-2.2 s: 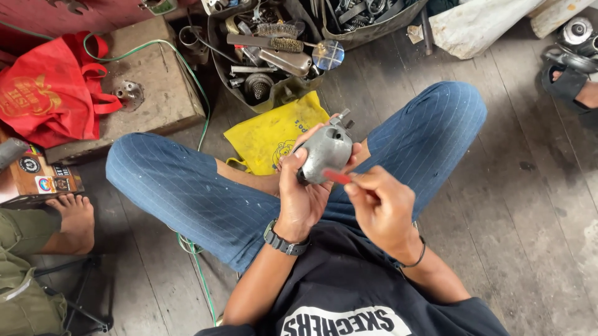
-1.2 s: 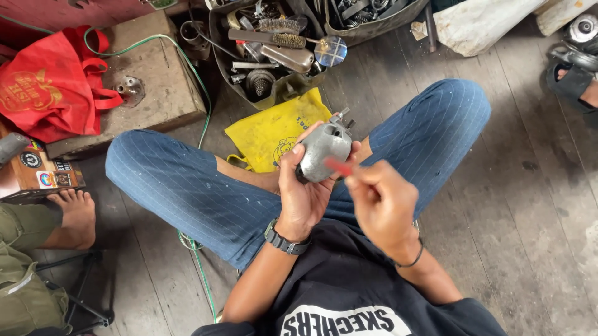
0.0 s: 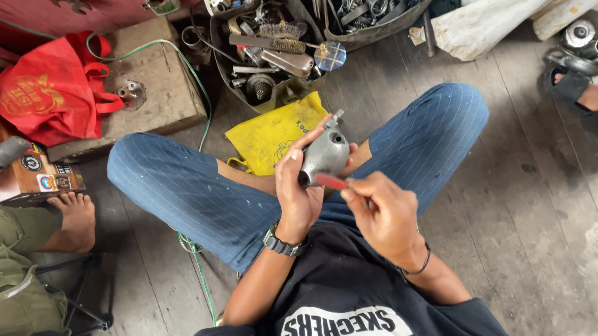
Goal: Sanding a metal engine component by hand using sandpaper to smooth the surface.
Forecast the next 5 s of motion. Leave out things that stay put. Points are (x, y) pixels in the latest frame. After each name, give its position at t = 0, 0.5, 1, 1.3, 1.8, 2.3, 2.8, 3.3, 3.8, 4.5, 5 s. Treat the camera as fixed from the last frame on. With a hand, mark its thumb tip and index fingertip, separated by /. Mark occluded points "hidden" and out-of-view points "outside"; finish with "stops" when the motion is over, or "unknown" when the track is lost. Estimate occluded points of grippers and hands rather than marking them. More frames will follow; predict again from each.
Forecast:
rounded grey metal engine component: (325, 155) (327, 155) (328, 155) (329, 158) (326, 159) (324, 157) (321, 155) (320, 155) (318, 157) (317, 161) (316, 163)
small red-handled wire brush: (336, 183) (339, 183) (343, 180) (353, 168) (349, 173) (343, 175) (334, 182) (334, 182) (347, 171) (333, 188) (337, 186)
left hand: (299, 151)/(325, 128) (304, 153)/(325, 130) (307, 153)/(327, 132) (306, 153)/(325, 133) (305, 154)/(324, 134) (302, 154)/(323, 129) (295, 153)/(314, 122) (295, 153)/(314, 124) (292, 154)/(313, 126) (295, 152)/(318, 126) (290, 153)/(313, 134)
right hand: (344, 187)/(350, 188) (349, 188)/(353, 191) (351, 185)/(356, 187) (366, 174)/(366, 179) (357, 177)/(360, 185) (351, 179)/(354, 186) (339, 185)/(345, 188) (338, 185)/(344, 189) (357, 177)/(360, 184) (339, 192)/(343, 192) (344, 190)/(348, 191)

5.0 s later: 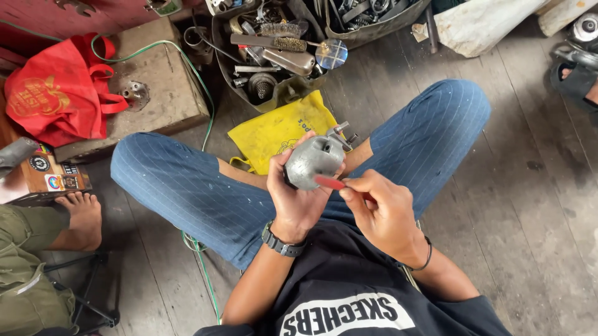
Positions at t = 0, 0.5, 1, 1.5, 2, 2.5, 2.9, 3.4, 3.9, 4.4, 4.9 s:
rounded grey metal engine component: (315, 161) (314, 161) (314, 156) (313, 152) (311, 149) (312, 152) (311, 153) (312, 156) (314, 157) (316, 160) (319, 163)
small red-handled wire brush: (335, 184) (343, 176) (345, 168) (322, 179) (315, 185) (320, 183) (328, 176) (321, 184) (329, 179) (351, 160) (356, 163)
left hand: (289, 152)/(312, 132) (289, 151)/(309, 128) (289, 150)/(310, 124) (287, 147)/(304, 120) (283, 146)/(295, 116) (286, 149)/(298, 120) (286, 149)/(299, 123) (286, 150)/(301, 123) (290, 151)/(304, 127) (291, 153)/(307, 128) (295, 155)/(314, 132)
right hand: (342, 188)/(347, 189) (349, 181)/(352, 186) (353, 174)/(356, 175) (332, 186)/(334, 184) (324, 192)/(327, 188) (327, 191)/(329, 187) (337, 182)/(340, 185) (330, 187)/(333, 189) (335, 184)/(339, 185) (351, 155)/(368, 157) (349, 167)/(373, 155)

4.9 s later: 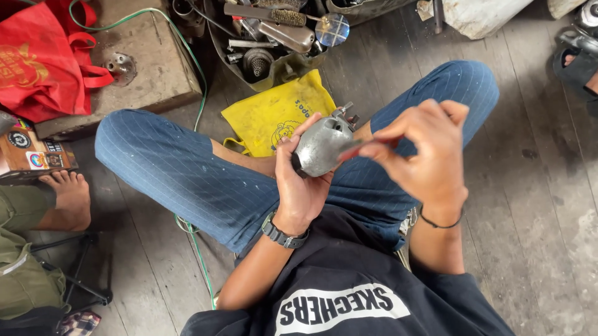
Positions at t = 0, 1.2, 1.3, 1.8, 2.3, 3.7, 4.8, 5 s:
rounded grey metal engine component: (321, 146) (313, 106) (310, 99) (302, 39) outside outside (290, 3) (290, 5)
small red-handled wire brush: (363, 147) (350, 107) (344, 102) (329, 47) outside outside stops
left hand: (296, 137)/(316, 112) (285, 94)/(308, 79) (282, 87)/(305, 70) (272, 21)/(301, 6) outside outside outside outside
right hand: (355, 150)/(380, 139) (340, 114)/(363, 105) (335, 109)/(355, 98) (317, 57)/(345, 47) outside outside outside outside

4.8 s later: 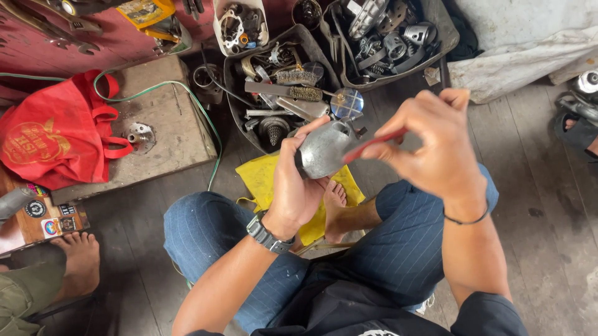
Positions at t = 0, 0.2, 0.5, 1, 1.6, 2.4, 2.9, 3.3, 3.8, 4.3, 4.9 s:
rounded grey metal engine component: (326, 149) (326, 149) (319, 149) (309, 149) stops
small red-handled wire brush: (371, 143) (372, 140) (371, 135) (338, 153) (332, 152) (330, 155) (345, 136) (332, 138) (331, 148) stops
left hand: (301, 136)/(327, 118) (301, 138)/(326, 119) (293, 137)/(317, 119) (282, 137)/(306, 119) (276, 139)/(302, 119) (278, 139)/(303, 119) (275, 139)/(300, 120) (279, 137)/(304, 120) stops
right hand: (360, 155)/(379, 142) (361, 147)/(389, 141) (358, 144)/(387, 136) (324, 163)/(353, 153) (317, 166)/(344, 150) (316, 166)/(345, 153) (332, 149)/(356, 135) (317, 149)/(344, 135) (314, 159)/(342, 148) (313, 164)/(344, 152) (312, 164)/(338, 150)

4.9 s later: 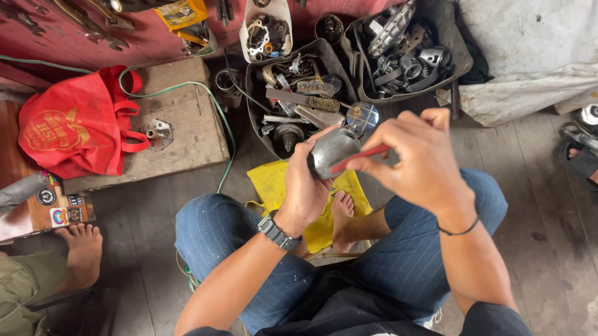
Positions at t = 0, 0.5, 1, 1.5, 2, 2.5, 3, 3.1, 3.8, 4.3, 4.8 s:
small red-handled wire brush: (360, 156) (365, 154) (376, 146) (369, 150) (358, 157) (377, 143) (374, 145) (378, 142) (354, 159) (362, 156) (371, 139)
right hand: (344, 168)/(370, 156) (348, 162)/(377, 155) (361, 154)/(389, 147) (355, 164)/(379, 149) (341, 167)/(371, 158) (364, 150)/(389, 144) (361, 158)/(382, 145) (365, 153)/(386, 142) (340, 166)/(368, 160) (345, 165)/(373, 156) (358, 147)/(385, 142)

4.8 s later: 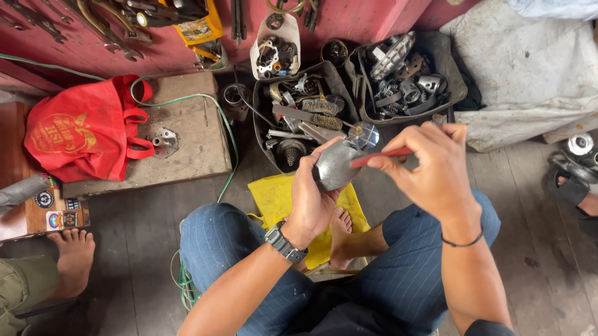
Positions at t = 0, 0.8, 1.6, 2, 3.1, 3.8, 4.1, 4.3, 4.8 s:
small red-handled wire brush: (378, 156) (350, 158) (360, 161) (370, 161) (374, 165) (373, 166) (374, 166) (373, 164) (356, 177)
left hand: (316, 155)/(342, 140) (306, 152)/(324, 134) (311, 154)/(330, 137) (317, 156)/(336, 140) (319, 159)/(339, 145) stops
right hand: (366, 162)/(392, 159) (353, 165)/(357, 160) (357, 161)/(365, 157) (359, 162)/(377, 153) (359, 171)/(378, 159) (357, 174)/(379, 161) (361, 170)/(382, 159) (359, 168)/(379, 157) (343, 187)/(363, 174)

